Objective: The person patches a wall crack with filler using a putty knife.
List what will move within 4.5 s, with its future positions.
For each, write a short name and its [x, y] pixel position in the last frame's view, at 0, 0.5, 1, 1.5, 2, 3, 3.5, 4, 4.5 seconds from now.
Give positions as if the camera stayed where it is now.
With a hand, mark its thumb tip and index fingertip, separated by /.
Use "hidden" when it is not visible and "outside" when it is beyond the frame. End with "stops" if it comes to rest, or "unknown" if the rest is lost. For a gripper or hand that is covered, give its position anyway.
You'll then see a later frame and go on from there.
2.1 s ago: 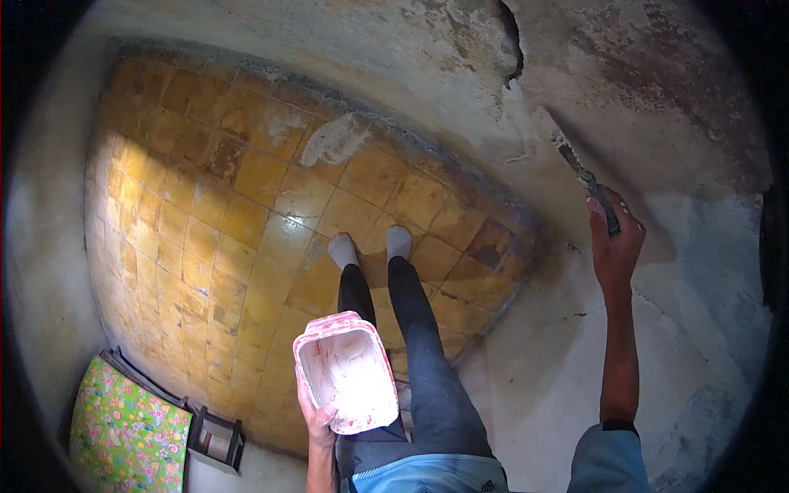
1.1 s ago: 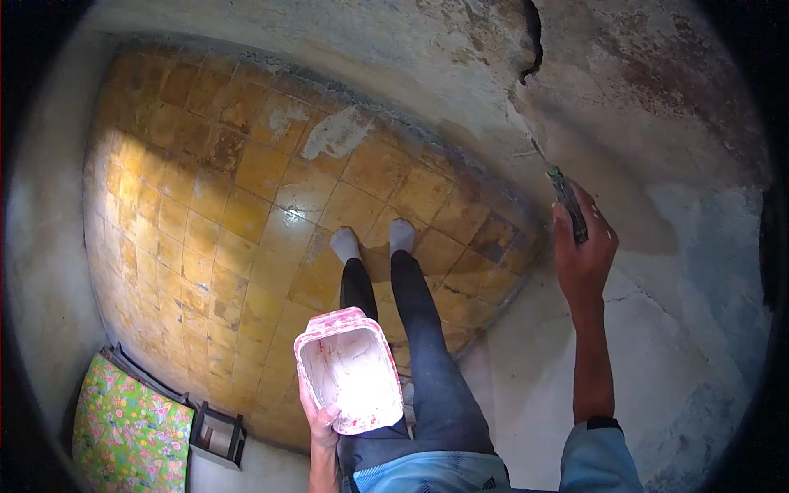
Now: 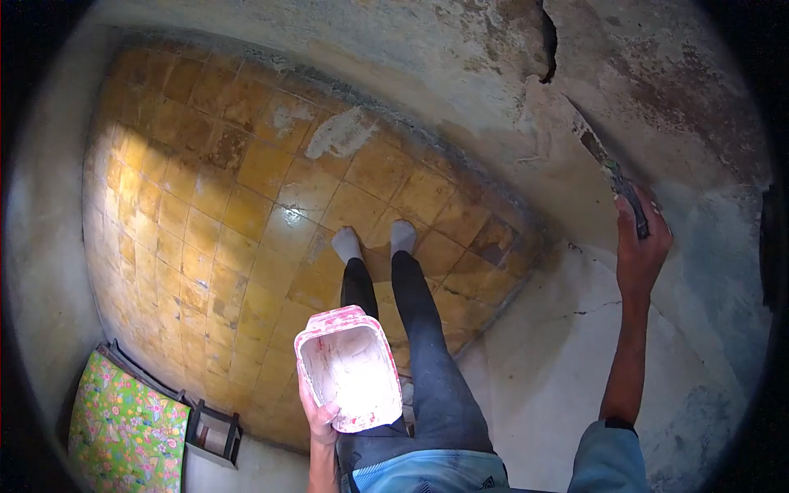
green-handled putty knife: [609, 164] [582, 151] [579, 150] [569, 141] [569, 138] [613, 253] hidden hidden hidden
right hand: [621, 201]/[628, 186] [592, 183]/[601, 169] [590, 182]/[600, 167] [579, 178]/[589, 160] [586, 174]/[594, 157] [626, 294]/[634, 267] unknown

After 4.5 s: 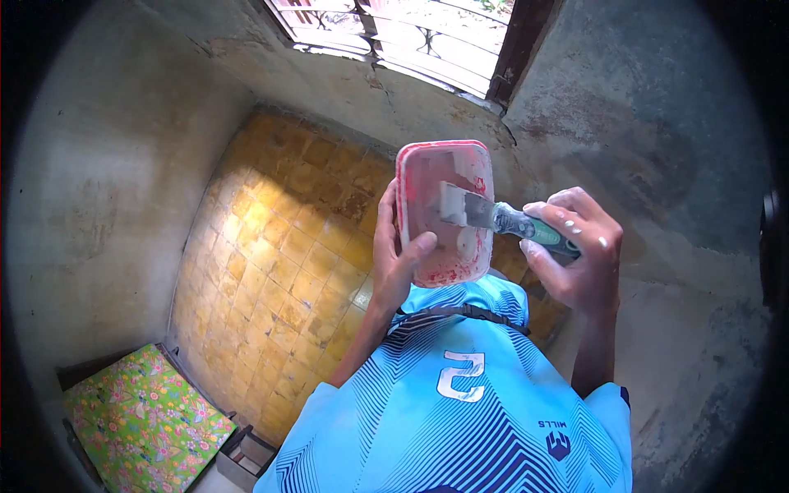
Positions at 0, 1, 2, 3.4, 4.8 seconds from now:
red plastic filler tub: [445, 213] [438, 210] [383, 244] [421, 282] [420, 276]
green-handled putty knife: [503, 218] [488, 199] [559, 205] [535, 167] [540, 176]
left hand: [432, 241]/[403, 181] [428, 237]/[398, 175] [368, 253]/[360, 240] [405, 285]/[390, 282] [410, 277]/[395, 275]
right hand: [539, 242]/[537, 208] [516, 222]/[513, 190] [578, 221]/[566, 218] [538, 179]/[543, 174] [540, 189]/[549, 184]

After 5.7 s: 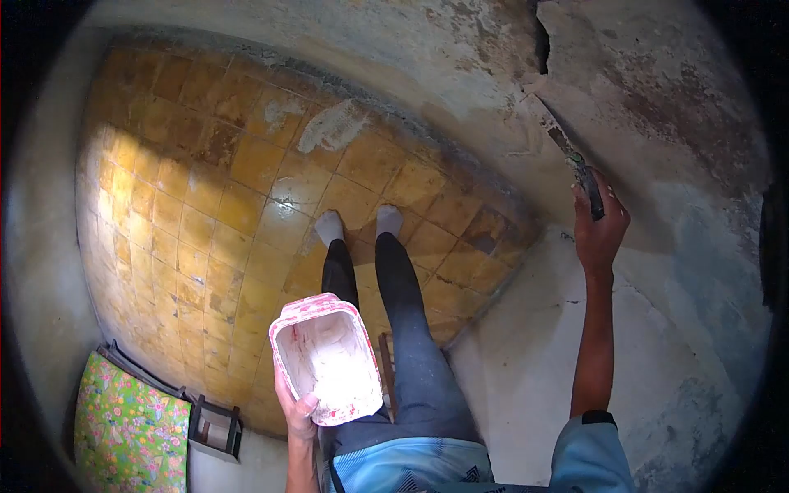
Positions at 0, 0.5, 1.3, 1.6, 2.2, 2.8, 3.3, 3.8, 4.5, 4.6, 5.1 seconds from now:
red plastic filler tub: [327, 360] [326, 362] [326, 363] [326, 362] [327, 365] [327, 369] outside hidden hidden hidden hidden
green-handled putty knife: [573, 155] [574, 174] [565, 158] [555, 147] [567, 154] [584, 178] outside hidden hidden hidden hidden
left hand: [301, 398]/[276, 352] [308, 402]/[283, 351] [305, 402]/[277, 354] [306, 401]/[277, 353] [307, 404]/[277, 355] [311, 409]/[287, 350] outside/[281, 435] unknown
right hand: [577, 187]/[590, 172] [579, 207]/[590, 188] [566, 190]/[578, 176] [556, 181]/[569, 164] [569, 184]/[584, 169] [584, 211]/[600, 195] outside unknown

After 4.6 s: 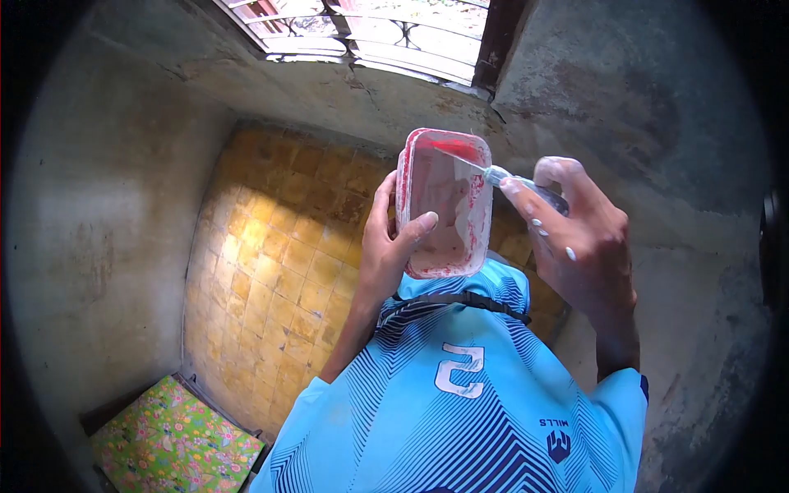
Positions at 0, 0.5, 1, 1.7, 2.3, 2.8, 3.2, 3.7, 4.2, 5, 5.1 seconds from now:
red plastic filler tub: [445, 203] [448, 212] [452, 211] [448, 197] [439, 188] [438, 192] [435, 196] [428, 201] [390, 244] [423, 280] [423, 280]
green-handled putty knife: [497, 176] [473, 167] [479, 160] [493, 162] [493, 153] [486, 156] [483, 160] [503, 173] [546, 186] [543, 144] [547, 147]
left hand: [430, 218]/[408, 173] [438, 228]/[416, 181] [451, 221]/[416, 181] [438, 206]/[412, 169] [424, 199]/[405, 158] [423, 206]/[402, 161] [423, 204]/[401, 168] [410, 201]/[398, 179] [373, 256]/[361, 243] [408, 285]/[395, 284] [409, 285]/[396, 284]
right hand: [536, 206]/[518, 184] [515, 189]/[488, 165] [509, 183]/[493, 161] [530, 188]/[509, 162] [517, 167]/[518, 139] [507, 171]/[509, 145] [505, 171]/[504, 151] [535, 184]/[531, 165] [565, 198]/[554, 193] [550, 155]/[556, 150] [553, 158]/[559, 154]

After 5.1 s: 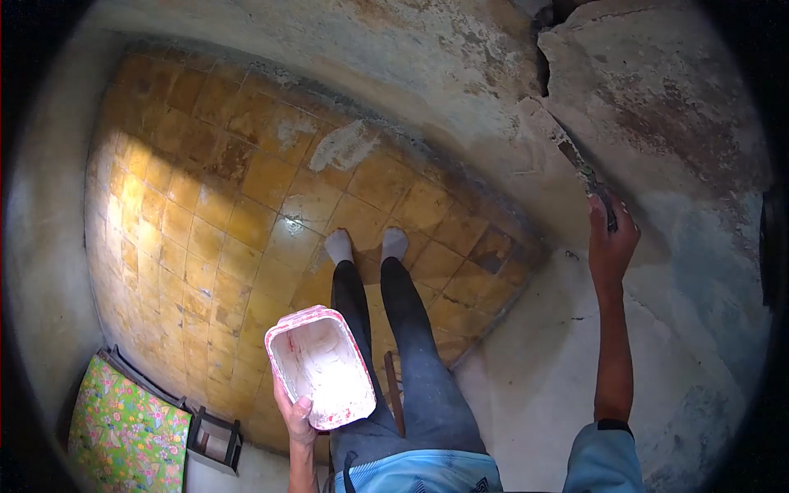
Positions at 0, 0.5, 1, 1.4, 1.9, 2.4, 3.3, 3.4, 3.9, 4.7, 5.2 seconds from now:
green-handled putty knife: [584, 169] [545, 177] [557, 191] [563, 208] [567, 196] [559, 195] [578, 168] [593, 170] [562, 176] [590, 214] [573, 193]
right hand: [593, 200]/[599, 190] [548, 210]/[555, 194] [555, 224]/[568, 207] [559, 243]/[571, 222] [568, 235]/[582, 212] [564, 234]/[578, 210] [590, 214]/[599, 191] [603, 211]/[612, 190] [566, 212]/[576, 195] [586, 245]/[599, 228] [578, 228]/[588, 212]

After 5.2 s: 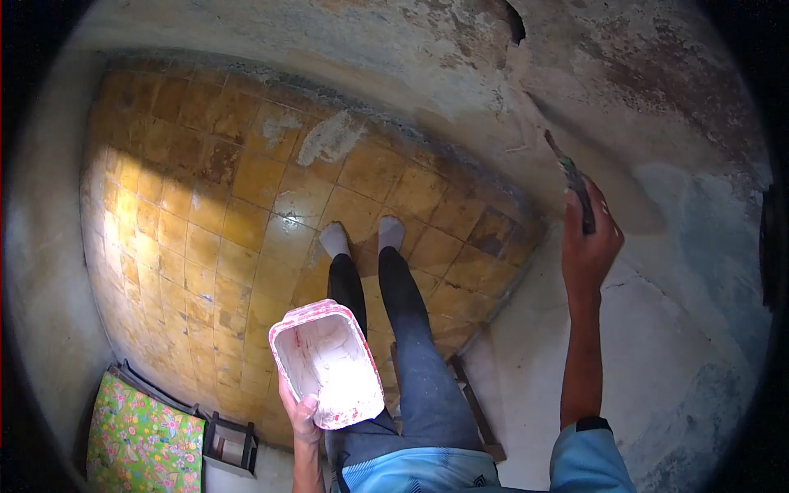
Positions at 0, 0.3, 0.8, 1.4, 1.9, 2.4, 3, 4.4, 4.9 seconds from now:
green-handled putty knife: [565, 161] [539, 167] [572, 199] [599, 105] [595, 130] [640, 150] [578, 260] hidden hidden
left hand: [306, 399]/[284, 354] [306, 401]/[284, 357] [310, 402]/[289, 352] [313, 401]/[290, 351] [314, 399]/[291, 352] [314, 400]/[292, 353] [322, 407]/[300, 347] unknown
right hand: [572, 195]/[581, 179] [549, 197]/[558, 182] [578, 233]/[590, 213] [624, 149]/[632, 126] [621, 175]/[630, 154] [658, 195]/[670, 167] [588, 315]/[595, 282] unknown

